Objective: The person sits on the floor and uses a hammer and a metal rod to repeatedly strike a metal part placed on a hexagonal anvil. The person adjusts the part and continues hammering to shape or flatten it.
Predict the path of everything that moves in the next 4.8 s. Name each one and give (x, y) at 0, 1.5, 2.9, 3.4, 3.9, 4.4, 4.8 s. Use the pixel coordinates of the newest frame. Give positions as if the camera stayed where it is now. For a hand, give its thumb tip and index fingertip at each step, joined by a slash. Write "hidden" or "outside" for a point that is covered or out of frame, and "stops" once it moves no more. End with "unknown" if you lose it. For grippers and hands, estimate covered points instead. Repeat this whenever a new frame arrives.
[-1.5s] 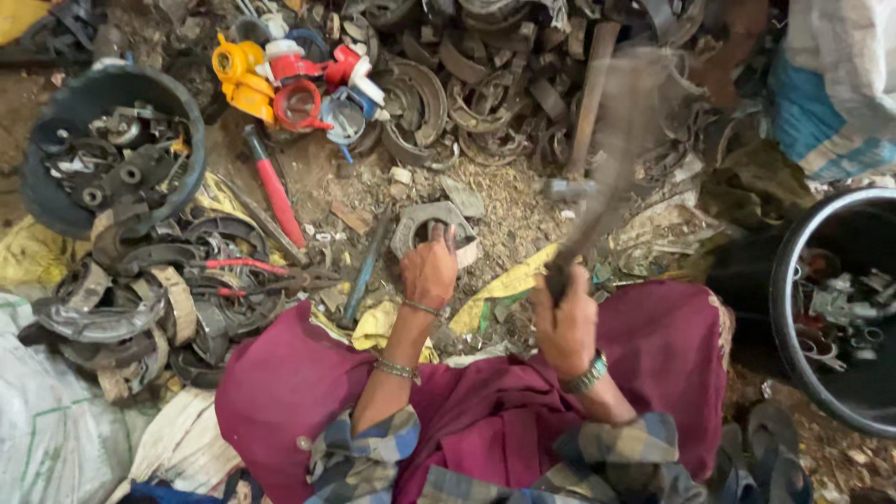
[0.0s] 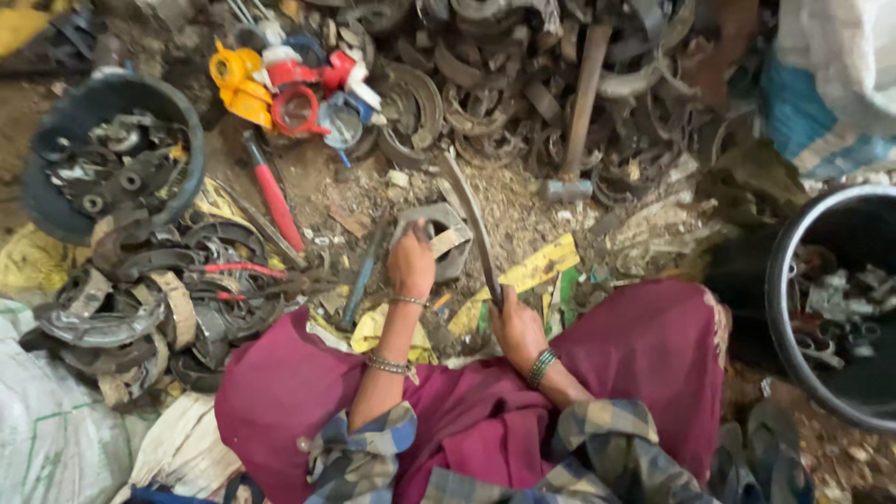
long curved metal cleaver: (476, 227) (485, 232) (487, 218) (485, 221) (484, 218) (528, 221) (539, 214)
curved brake shoe with pale lining: (442, 244) (443, 252) (444, 263) (446, 257) (443, 260) (446, 257) (452, 258)
left hand: (420, 223)/(421, 234) (466, 276)/(454, 258) (449, 272)/(450, 274) (452, 269)/(452, 270) (450, 269)/(453, 269) (452, 275)/(452, 277) (460, 278)/(458, 280)
right hand: (493, 311)/(507, 302) (492, 309)/(503, 294) (499, 297)/(510, 290) (495, 296)/(508, 288) (498, 295)/(510, 280) (506, 295)/(518, 286) (507, 289)/(522, 287)

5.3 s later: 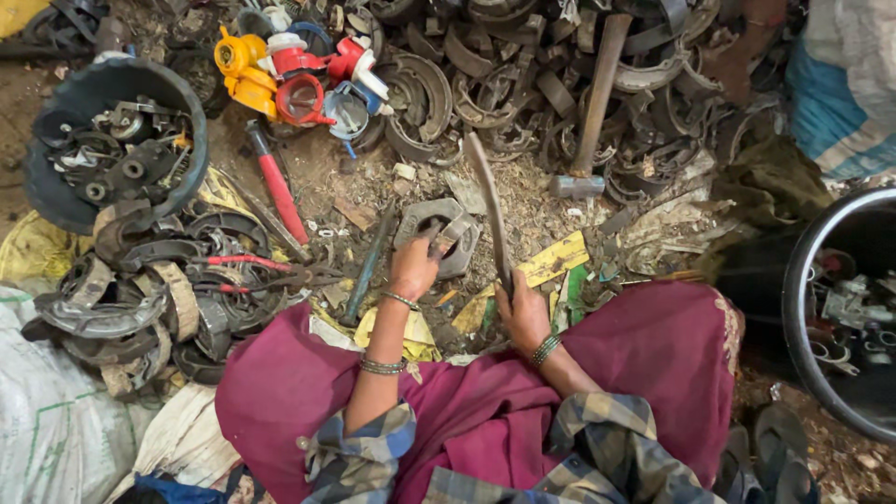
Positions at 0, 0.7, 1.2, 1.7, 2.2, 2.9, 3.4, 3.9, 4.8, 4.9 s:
long curved metal cleaver: (493, 210) (503, 199) (493, 227) (444, 207) (562, 179) (473, 223) (579, 202) (725, 285) (546, 149) (735, 210)
curved brake shoe with pale lining: (447, 235) (424, 213) (425, 218) (424, 215) (427, 217) (434, 225) (447, 244) (451, 247) (449, 247) (453, 255)
left hand: (446, 247)/(437, 229) (419, 231)/(407, 235) (407, 228)/(407, 235) (411, 232)/(408, 238) (417, 236)/(411, 243) (416, 233)/(413, 239) (431, 261)/(427, 265) (432, 259)/(432, 264) stops
right hand: (498, 286)/(512, 273) (499, 286)/(509, 275) (500, 285)/(510, 269) (482, 281)/(489, 270) (497, 266)/(506, 253) (484, 287)/(494, 270) (516, 284)/(532, 274) (560, 275)/(572, 266) (529, 277)/(539, 271) (561, 272)/(571, 265)

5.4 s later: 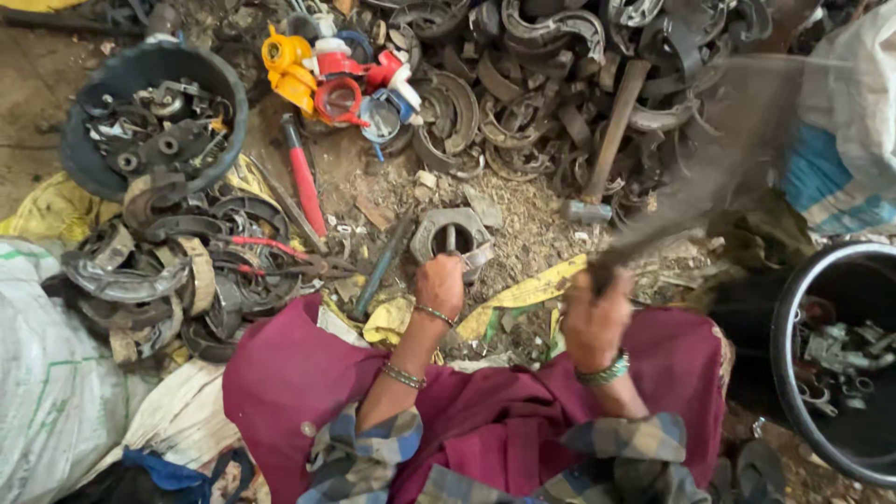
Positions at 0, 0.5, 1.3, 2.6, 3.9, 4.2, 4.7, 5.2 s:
long curved metal cleaver: (700, 189) (620, 170) (531, 224) (538, 210) (550, 200) (520, 236) (613, 239) (675, 256)
right hand: (580, 284)/(588, 277) (566, 285)/(576, 277) (522, 308)/(532, 297) (529, 293)/(539, 287) (541, 303)/(554, 289) (522, 303)/(536, 296) (531, 306)/(539, 300) (539, 305)/(548, 297)

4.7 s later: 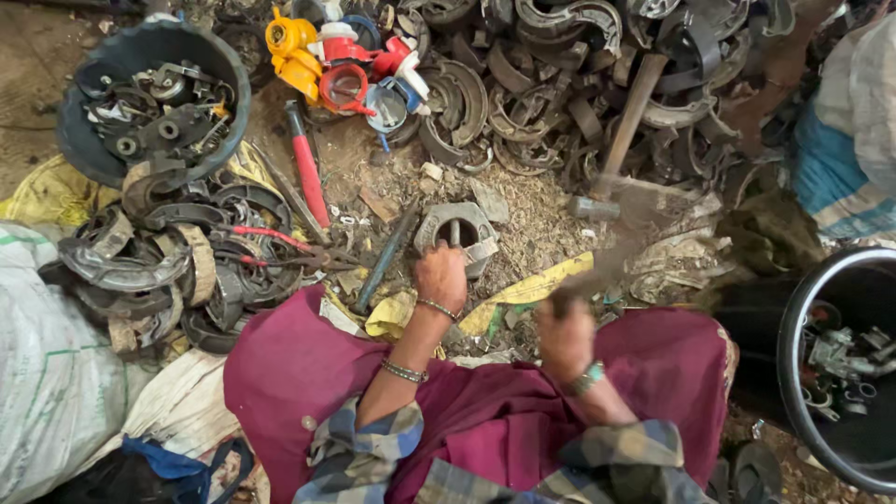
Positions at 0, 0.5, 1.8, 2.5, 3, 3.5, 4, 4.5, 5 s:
long curved metal cleaver: (623, 241) (686, 261) (529, 223) (517, 222) (496, 244) (489, 242) (484, 246) (495, 265) (485, 237)
curved brake shoe with pale lining: (475, 253) (475, 256) (474, 254) (467, 249) (465, 253) (457, 246) (455, 241) stops
left hand: (453, 260)/(452, 263) (457, 260)/(454, 264) (456, 255)/(453, 258) (452, 263)/(444, 257) (456, 276)/(425, 221) (446, 267)/(429, 242) (443, 252)/(428, 243) (437, 222)/(418, 248) (446, 217)/(423, 241)
right hand: (537, 305)/(545, 299) (545, 304)/(554, 297) (530, 300)/(542, 292) (519, 297)/(533, 290) (499, 310)/(513, 302) (487, 312)/(502, 303) (484, 316)/(499, 305) (491, 311)/(489, 295) (505, 311)/(512, 287)

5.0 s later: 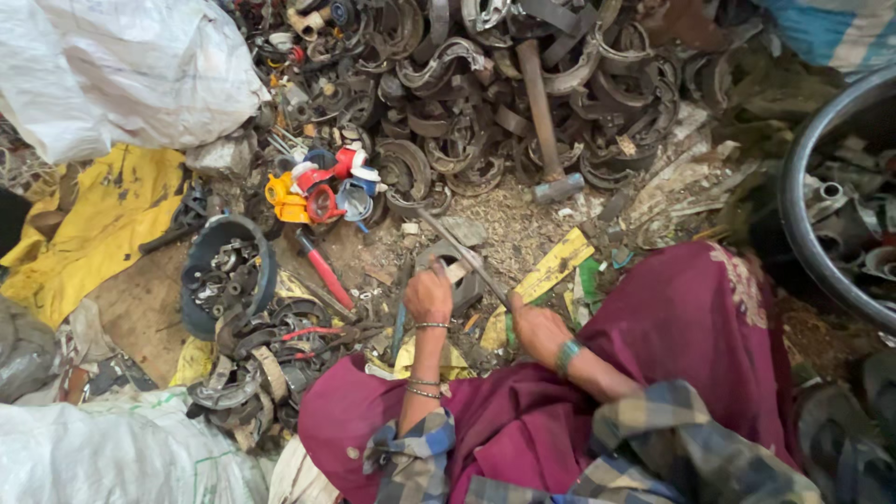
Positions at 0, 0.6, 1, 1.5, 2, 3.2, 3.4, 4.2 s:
long curved metal cleaver: (470, 262) (503, 245) (489, 259) (467, 258) (480, 242) (468, 243) (474, 222) (483, 250)
curved brake shoe with pale lining: (452, 274) (455, 273) (459, 275) (462, 286) (459, 282) (465, 278) (464, 275) (467, 284)
right hand: (519, 318)/(517, 294) (520, 306)/(530, 290) (519, 317)/(518, 297) (504, 318)/(506, 299) (508, 305)/(518, 291) (507, 301)/(515, 288) (512, 304)/(524, 291) (506, 295)/(514, 286)

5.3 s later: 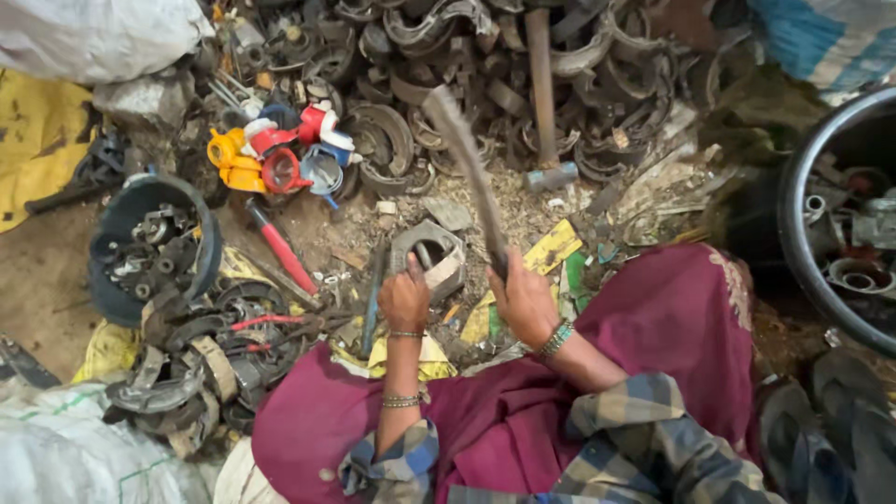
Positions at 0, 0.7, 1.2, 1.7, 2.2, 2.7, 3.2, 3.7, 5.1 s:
long curved metal cleaver: (477, 182) (462, 246) (477, 243) (469, 229) (461, 245) (464, 239) (460, 239) (486, 205) (496, 195)
left hand: (413, 260)/(411, 289) (414, 260)/(413, 293) (407, 255)/(407, 276) (393, 252)/(394, 263) (403, 255)/(410, 262) (406, 255)/(412, 255) (408, 258)/(411, 256) (405, 256)/(410, 260) (410, 257)/(414, 269)
right hand: (497, 285)/(511, 275) (491, 290)/(501, 283) (506, 294)/(513, 286) (503, 302)/(509, 275) (499, 311)/(507, 290) (501, 299)/(508, 288) (500, 296)/(505, 277) (508, 292)/(518, 276) (515, 295)/(529, 282)

